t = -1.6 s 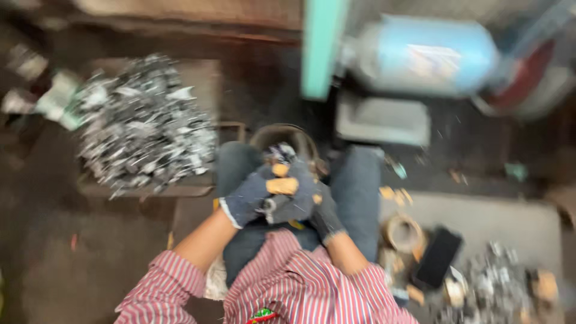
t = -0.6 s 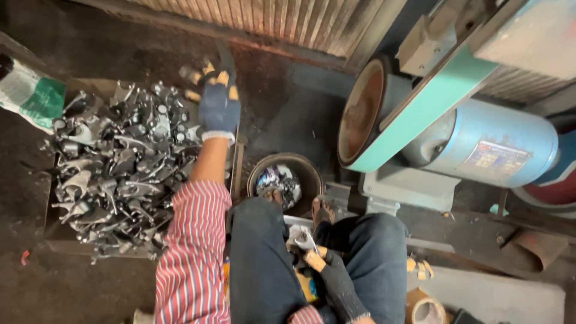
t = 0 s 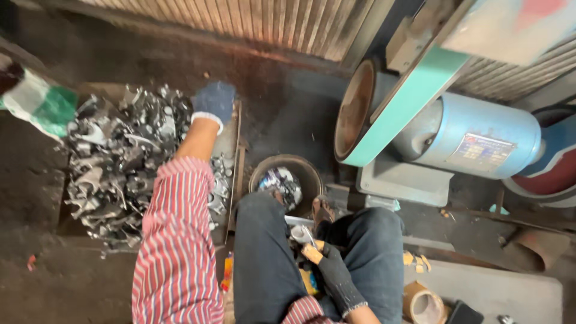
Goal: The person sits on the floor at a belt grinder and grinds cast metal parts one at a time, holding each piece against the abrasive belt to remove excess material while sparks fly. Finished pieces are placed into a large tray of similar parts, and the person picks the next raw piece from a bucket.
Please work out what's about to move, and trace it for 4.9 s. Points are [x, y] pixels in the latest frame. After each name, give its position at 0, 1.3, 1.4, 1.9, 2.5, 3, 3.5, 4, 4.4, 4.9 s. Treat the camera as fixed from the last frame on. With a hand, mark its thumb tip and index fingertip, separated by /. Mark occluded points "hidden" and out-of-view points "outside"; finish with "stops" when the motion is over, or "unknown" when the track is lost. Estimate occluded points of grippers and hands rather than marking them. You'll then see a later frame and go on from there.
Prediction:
dark work glove with taped fingertips: hidden [409, 299] [408, 293] [254, 253] [547, 277] [496, 307] stops
cast metal shift fork: [303, 237] [462, 291] [458, 284] [368, 240] [281, 225] [276, 229] [287, 224] [306, 211] [304, 212] [296, 216]
left hand: [228, 103]/[229, 97] outside/[415, 309] outside/[410, 308] [265, 291]/[264, 260] [553, 309]/[554, 295] outside [236, 235]/[233, 219] [185, 231]/[186, 218] [210, 186]/[212, 169] [208, 192]/[219, 178]
right hand: [307, 253]/[302, 259] [448, 289]/[444, 267] [441, 282]/[432, 261] [364, 252]/[356, 249] [290, 262]/[285, 253] [285, 268]/[280, 263] [287, 231]/[282, 232] [305, 223]/[303, 218] [305, 223]/[299, 219] [298, 226]/[293, 221]

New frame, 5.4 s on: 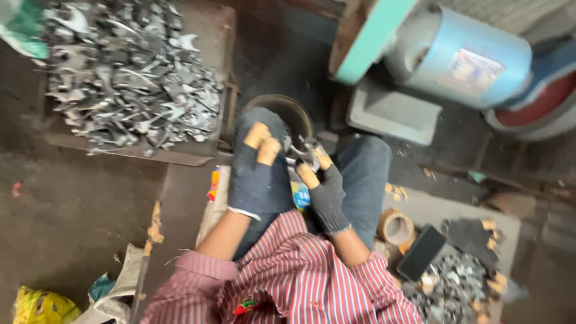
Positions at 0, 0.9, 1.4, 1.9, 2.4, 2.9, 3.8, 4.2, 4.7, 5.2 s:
cast metal shift fork: [301, 155] [256, 186] [316, 210] [338, 236] [333, 230] [332, 199] [331, 162] [324, 154] [330, 114] [331, 97]
left hand: [269, 148]/[260, 131] [206, 193]/[193, 169] [312, 223]/[301, 201] [331, 246]/[335, 228] [318, 233]/[326, 226] [333, 221]/[337, 180] [322, 175]/[332, 137] [328, 178]/[334, 144] [328, 126]/[337, 111] [332, 105]/[331, 103]
right hand: [304, 172]/[309, 154] [256, 199]/[263, 165] [331, 228]/[330, 213] [340, 250]/[343, 217] [334, 246]/[337, 216] [331, 218]/[343, 181] [318, 176]/[342, 138] [331, 150]/[325, 137] [319, 122]/[326, 101] [333, 110]/[329, 113]

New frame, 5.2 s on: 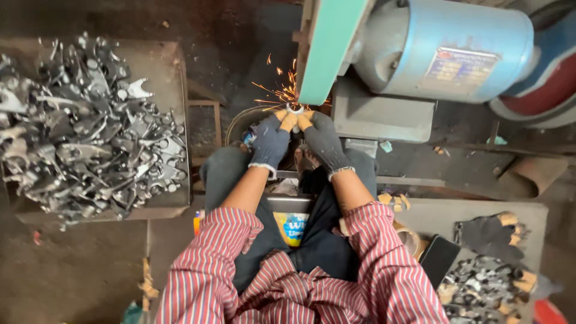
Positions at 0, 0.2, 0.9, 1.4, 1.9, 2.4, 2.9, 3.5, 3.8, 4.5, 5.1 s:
cast metal shift fork: [295, 108] [312, 113] [263, 134] hidden hidden hidden hidden hidden hidden hidden hidden
cast metal shift fork: hidden hidden hidden [272, 131] [295, 85] [309, 86] [303, 94] [288, 100] [293, 94] [291, 92] [294, 118]
left hand: [295, 118]/[296, 113] [306, 123]/[304, 119] [137, 80]/[136, 83] [280, 147]/[267, 117] [296, 90]/[297, 87] [301, 89]/[304, 88] [303, 105]/[305, 98] [281, 112]/[283, 105] [291, 101]/[285, 94] [284, 95]/[286, 95] [297, 136]/[293, 115]
right hand: [300, 120]/[297, 122] [313, 127]/[309, 128] [286, 145]/[277, 135] [285, 119]/[279, 112] [300, 81]/[286, 87] [313, 84]/[305, 86] [313, 96]/[317, 84] [283, 106]/[282, 110] [301, 90]/[287, 86] [298, 98]/[294, 103] [296, 129]/[304, 123]

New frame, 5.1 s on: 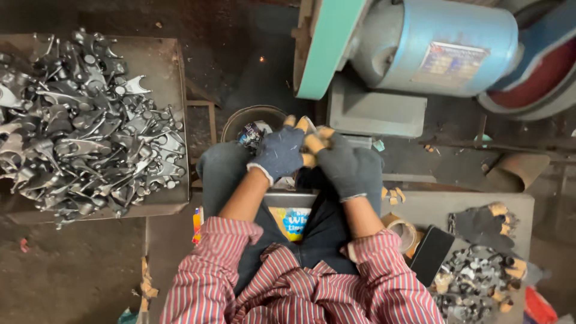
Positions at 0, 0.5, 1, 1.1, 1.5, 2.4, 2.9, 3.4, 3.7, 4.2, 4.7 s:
cast metal shift fork: [309, 129] [302, 113] [325, 106] [335, 102] [332, 66] [349, 50] [346, 51] [286, 90] hidden hidden hidden
cast metal shift fork: [134, 86] [134, 86] [134, 86] [134, 86] [134, 86] [134, 86] [134, 86] [227, 12] [331, 81] [347, 49] [364, 34]
left hand: [312, 147]/[307, 125] [309, 126]/[313, 114] [334, 126]/[322, 83] [342, 126]/[340, 86] [337, 71]/[343, 65] [349, 44]/[344, 40] [331, 61]/[328, 50] [234, 17]/[225, 6] [333, 81]/[334, 77] [352, 44]/[351, 45] [364, 31]/[363, 31]
right hand: [310, 139]/[317, 133] [293, 122]/[289, 109] [328, 106]/[312, 104] [348, 99]/[332, 92] [326, 73]/[322, 64] [355, 44]/[346, 51] [354, 44]/[346, 43] [293, 103]/[292, 92] [342, 82]/[326, 89] [361, 51]/[353, 57] [372, 31]/[365, 35]

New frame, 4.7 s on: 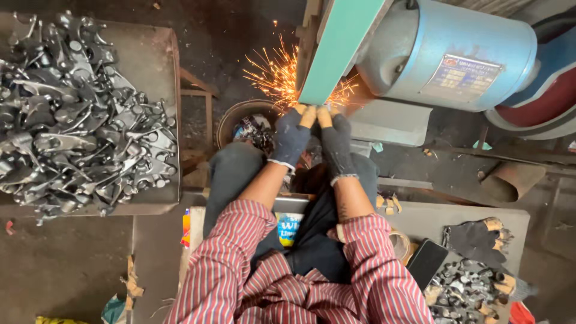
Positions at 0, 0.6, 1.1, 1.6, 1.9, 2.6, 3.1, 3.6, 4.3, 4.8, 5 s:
cast metal shift fork: [315, 106] [336, 99] [303, 102] [294, 103] [305, 102] [306, 140] [305, 110] [308, 130] [313, 115] [312, 92] [331, 82]
left hand: [311, 109]/[312, 106] [330, 120]/[333, 112] [297, 111]/[295, 102] [293, 111]/[296, 105] [298, 105]/[297, 104] [304, 166]/[308, 131] [311, 127]/[317, 110] [321, 155]/[320, 110] [316, 129]/[324, 101] [311, 91]/[307, 89] [320, 99]/[313, 96]
right hand: [321, 110]/[315, 109] [334, 105]/[325, 111] [311, 101]/[296, 96] [297, 106]/[293, 110] [308, 106]/[304, 107] [303, 155]/[301, 143] [302, 123]/[300, 112] [315, 139]/[304, 129] [318, 114]/[316, 95] [314, 90]/[307, 99] [333, 86]/[327, 86]

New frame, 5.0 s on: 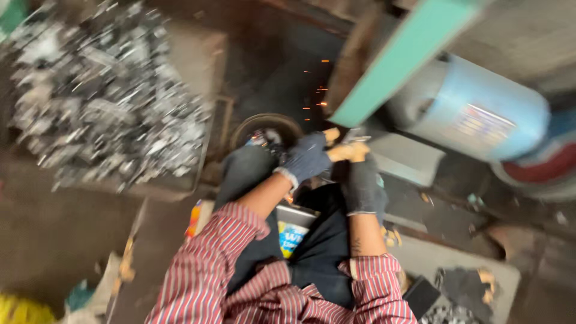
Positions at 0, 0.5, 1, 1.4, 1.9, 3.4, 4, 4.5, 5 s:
cast metal shift fork: [355, 138] [315, 144] hidden hidden hidden hidden hidden hidden hidden
cast metal shift fork: hidden hidden [303, 140] [341, 153] [351, 127] [344, 137] [335, 137] [348, 141] [334, 168]
left hand: [342, 149]/[336, 145] [237, 96]/[234, 94] [307, 146]/[297, 123] [339, 162]/[336, 155] [347, 132]/[348, 130] [340, 147]/[338, 139] [330, 144]/[333, 138] [346, 146]/[344, 145] [333, 188]/[336, 157]
right hand: [357, 143]/[351, 141] [342, 160]/[346, 142] [300, 169]/[320, 141] [352, 160]/[335, 155] [355, 136]/[350, 136] [347, 136]/[335, 136] [338, 139]/[334, 142] [352, 148]/[344, 147] [333, 175]/[333, 173]

